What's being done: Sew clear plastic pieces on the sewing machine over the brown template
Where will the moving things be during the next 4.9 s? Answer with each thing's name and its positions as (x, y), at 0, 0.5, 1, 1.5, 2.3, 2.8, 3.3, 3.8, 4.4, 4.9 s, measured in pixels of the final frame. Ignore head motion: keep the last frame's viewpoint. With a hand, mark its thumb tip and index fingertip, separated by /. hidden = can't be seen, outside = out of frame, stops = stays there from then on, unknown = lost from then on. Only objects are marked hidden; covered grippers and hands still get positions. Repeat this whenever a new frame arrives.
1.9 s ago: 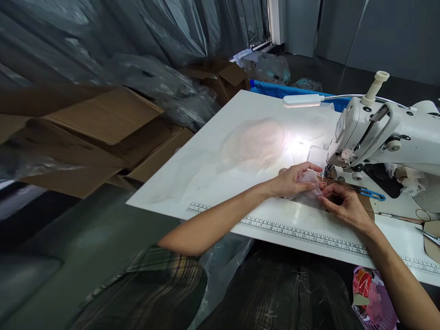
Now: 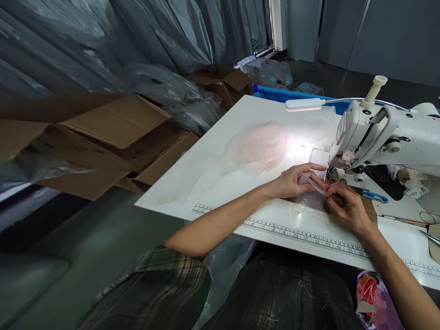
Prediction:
translucent plastic piece: (313, 189) (311, 186) (273, 143) (281, 135) (281, 137) (281, 197) (317, 205) (347, 212) (352, 212) (353, 212)
translucent plastic piece: hidden hidden hidden hidden hidden hidden hidden (267, 144) (297, 189) (299, 193)
left hand: (319, 191)/(328, 171) (320, 180)/(318, 166) (284, 136)/(279, 127) (290, 128)/(280, 121) (289, 130)/(279, 123) (284, 195)/(289, 182) (270, 146)/(270, 147) (263, 134)/(266, 137) (301, 219)/(306, 213) (292, 183)/(294, 183)
right hand: (327, 196)/(325, 196) (323, 184)/(322, 188) (284, 141)/(286, 148) (288, 133)/(290, 140) (289, 134)/(292, 140) (280, 214)/(287, 220) unknown

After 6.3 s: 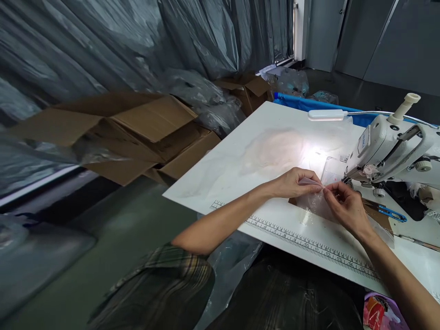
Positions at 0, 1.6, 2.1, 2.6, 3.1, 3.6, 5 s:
translucent plastic piece: (382, 235) (382, 235) (382, 235) (382, 235) (376, 230) (370, 226) (380, 236)
left hand: (321, 190)/(321, 190) (324, 191)/(322, 192) (326, 186)/(318, 187) (320, 178)/(314, 182) (318, 176)/(316, 177) (310, 191)/(313, 177) (322, 187)/(315, 183)
right hand: (322, 189)/(322, 194) (330, 184)/(323, 184) (319, 198)/(321, 201) (317, 194)/(320, 197) (343, 212)/(340, 203) (383, 246)/(376, 236) (309, 226)/(322, 198)

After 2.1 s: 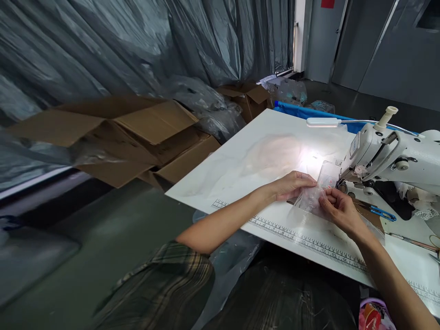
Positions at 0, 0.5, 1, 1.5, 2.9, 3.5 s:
translucent plastic piece: (376, 233) (376, 233) (369, 228) (362, 224) (368, 227) (368, 227)
translucent plastic piece: (311, 199) (307, 196) (312, 198) (313, 200) (310, 203) (332, 207)
left hand: (321, 186)/(314, 187) (316, 179)/(310, 182) (315, 177)/(312, 179) (307, 192)/(309, 179) (318, 188)/(311, 184) (323, 199)/(321, 191)
right hand: (315, 196)/(317, 200) (313, 193)/(316, 197) (337, 210)/(334, 202) (374, 243)/(368, 234) (306, 222)/(317, 198) (346, 197)/(342, 208)

